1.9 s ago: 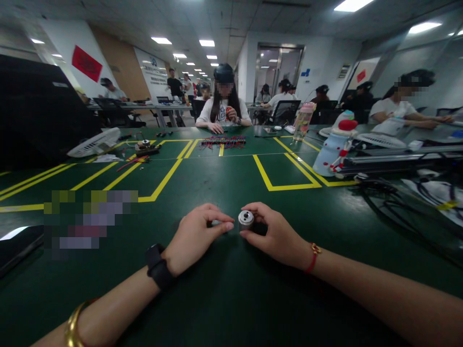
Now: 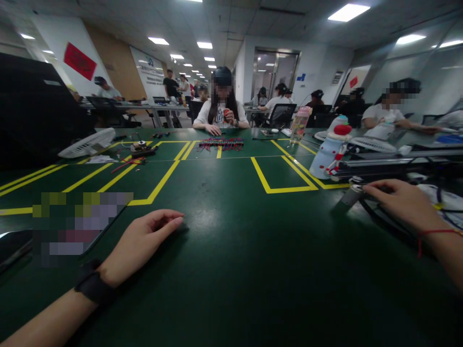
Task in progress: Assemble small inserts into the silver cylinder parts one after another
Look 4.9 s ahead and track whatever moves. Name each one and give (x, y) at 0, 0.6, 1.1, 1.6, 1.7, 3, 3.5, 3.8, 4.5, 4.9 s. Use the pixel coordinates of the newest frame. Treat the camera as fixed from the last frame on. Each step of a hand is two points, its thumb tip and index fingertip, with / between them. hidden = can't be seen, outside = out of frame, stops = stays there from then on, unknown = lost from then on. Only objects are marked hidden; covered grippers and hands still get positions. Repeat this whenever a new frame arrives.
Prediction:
silver metal cylinder: (352, 196) (352, 196) (352, 196) (352, 196) (352, 196) (352, 196) (354, 190) (292, 208) (249, 233) (246, 235)
left hand: (183, 220)/(184, 217) (183, 220)/(184, 218) (182, 220)/(184, 217) (183, 219)/(184, 217) (182, 219)/(183, 217) (182, 220)/(183, 218) (182, 221)/(183, 217) (184, 221)/(186, 218) (244, 243)/(247, 224) (242, 243)/(243, 222)
right hand: (366, 189)/(370, 190) (361, 189)/(363, 187) (364, 188)/(367, 188) (361, 190)/(366, 189) (362, 190)/(366, 189) (361, 191)/(366, 185) (345, 198)/(361, 187) (295, 224)/(297, 205) (254, 216)/(239, 229) (252, 225)/(240, 227)

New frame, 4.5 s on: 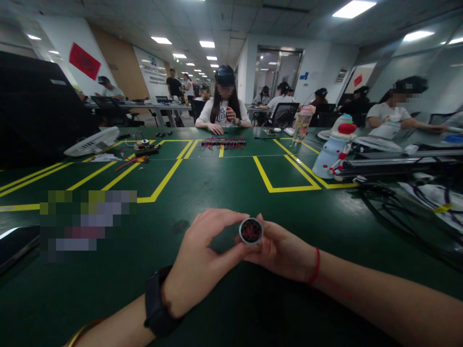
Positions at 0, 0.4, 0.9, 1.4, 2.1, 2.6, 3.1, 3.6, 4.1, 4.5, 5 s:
silver metal cylinder: (251, 231) (249, 233) (242, 233) (255, 268) (250, 243) (244, 231) (248, 230) (327, 191) (357, 195) stops
left hand: (246, 241)/(249, 223) (245, 241)/(246, 221) (252, 247)/(243, 246) (243, 242)/(264, 297) (252, 255)/(260, 238) (245, 232)/(246, 219) (236, 237)/(239, 234) (193, 215)/(196, 212) (185, 212)/(186, 213) stops
right hand: (257, 215)/(241, 228) (254, 223)/(242, 225) (272, 223)/(258, 213) (260, 237)/(247, 249) (257, 264)/(248, 241) (246, 250)/(249, 215) (248, 244)/(246, 219) (322, 193)/(328, 182) (273, 227)/(268, 208) (292, 197)/(289, 195) (365, 185)/(370, 185)

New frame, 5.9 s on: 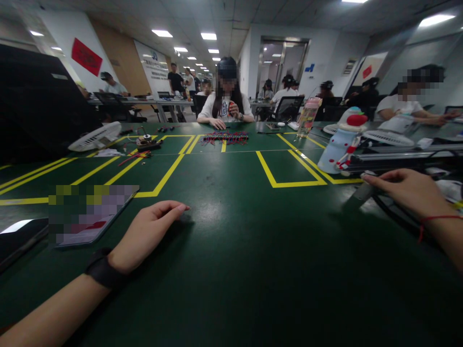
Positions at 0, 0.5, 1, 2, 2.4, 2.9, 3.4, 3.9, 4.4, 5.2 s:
silver metal cylinder: (365, 190) (365, 190) (366, 187) (250, 223) (250, 235) (255, 227) (251, 231) (253, 228) (312, 197) (364, 192)
left hand: (186, 207)/(188, 209) (187, 207)/(188, 210) (187, 208)/(188, 211) (236, 228)/(242, 212) (255, 283)/(253, 213) (221, 207)/(259, 221) (250, 225)/(256, 221) (242, 232)/(243, 231) (217, 219)/(218, 211) (188, 211)/(188, 215)
right hand: (366, 178)/(379, 183) (375, 182)/(374, 179) (362, 194)/(375, 183) (250, 243)/(249, 212) (256, 234)/(248, 211) (261, 211)/(246, 225) (251, 246)/(252, 218) (255, 241)/(252, 216) (308, 202)/(313, 187) (245, 246)/(241, 230)

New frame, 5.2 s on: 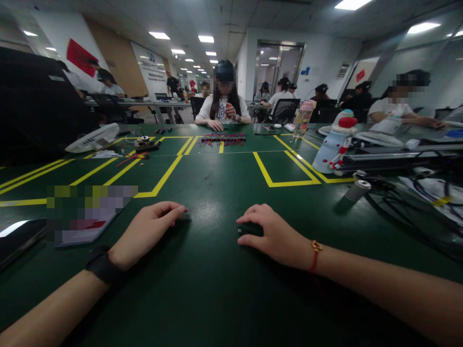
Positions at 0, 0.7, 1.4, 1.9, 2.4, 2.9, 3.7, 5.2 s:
silver metal cylinder: (357, 191) (357, 191) (357, 191) (357, 191) (357, 191) (355, 188) (259, 226) (244, 220)
left hand: (187, 209)/(187, 214) (188, 211)/(189, 214) (188, 211)/(190, 216) (187, 212)/(190, 217) (182, 212)/(186, 215) (182, 210)/(187, 215) (189, 211)/(190, 215) (242, 234)/(243, 211)
right hand: (242, 242)/(239, 227) (363, 181)/(366, 181) (362, 181)/(363, 179) (361, 181)/(364, 180) (360, 184)/(364, 183) (356, 187)/(363, 182) (263, 237)/(260, 217) (246, 233)/(243, 215)

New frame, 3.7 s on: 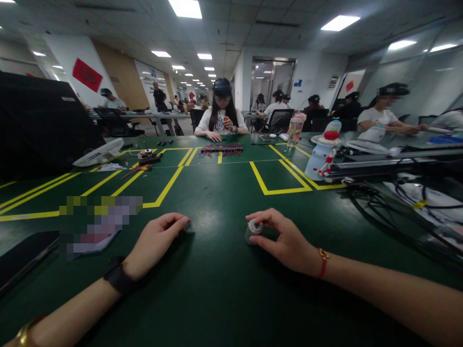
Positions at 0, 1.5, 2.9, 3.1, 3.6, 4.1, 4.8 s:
silver metal cylinder: (253, 231) (240, 226) (348, 197) stops
left hand: (190, 219)/(191, 223) (238, 239)/(239, 218) (191, 213)/(194, 215) (191, 213)/(196, 215) (196, 216)/(197, 219) stops
right hand: (256, 240)/(254, 223) (242, 237)/(238, 221) (343, 195)/(350, 192) (342, 193)/(352, 185) (234, 229)/(234, 231) (351, 191)/(353, 190) (349, 188)/(354, 188)

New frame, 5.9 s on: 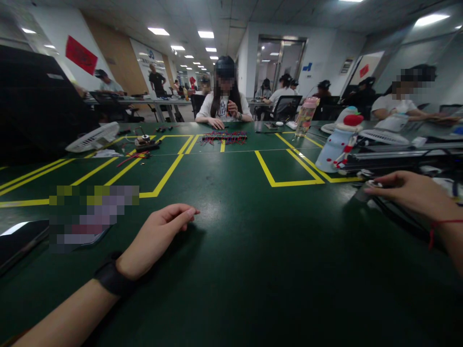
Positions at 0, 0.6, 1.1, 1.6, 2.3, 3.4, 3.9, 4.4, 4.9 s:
silver metal cylinder: (365, 192) (263, 218) (231, 215) (246, 230) (246, 218) (364, 189) stops
left hand: (195, 211)/(199, 214) (233, 236)/(232, 200) (236, 220)/(226, 219) (241, 219)/(258, 248) (245, 210)/(248, 209) (182, 203)/(185, 203) (188, 206)/(189, 208) (186, 206)/(187, 207) (182, 206)/(187, 200)
right hand: (366, 191)/(379, 185) (272, 209)/(262, 204) (268, 207)/(248, 211) (253, 228)/(241, 215) (247, 236)/(249, 192) (350, 188)/(367, 167) (249, 221)/(249, 219) (373, 181)/(377, 181) (373, 181)/(374, 180)

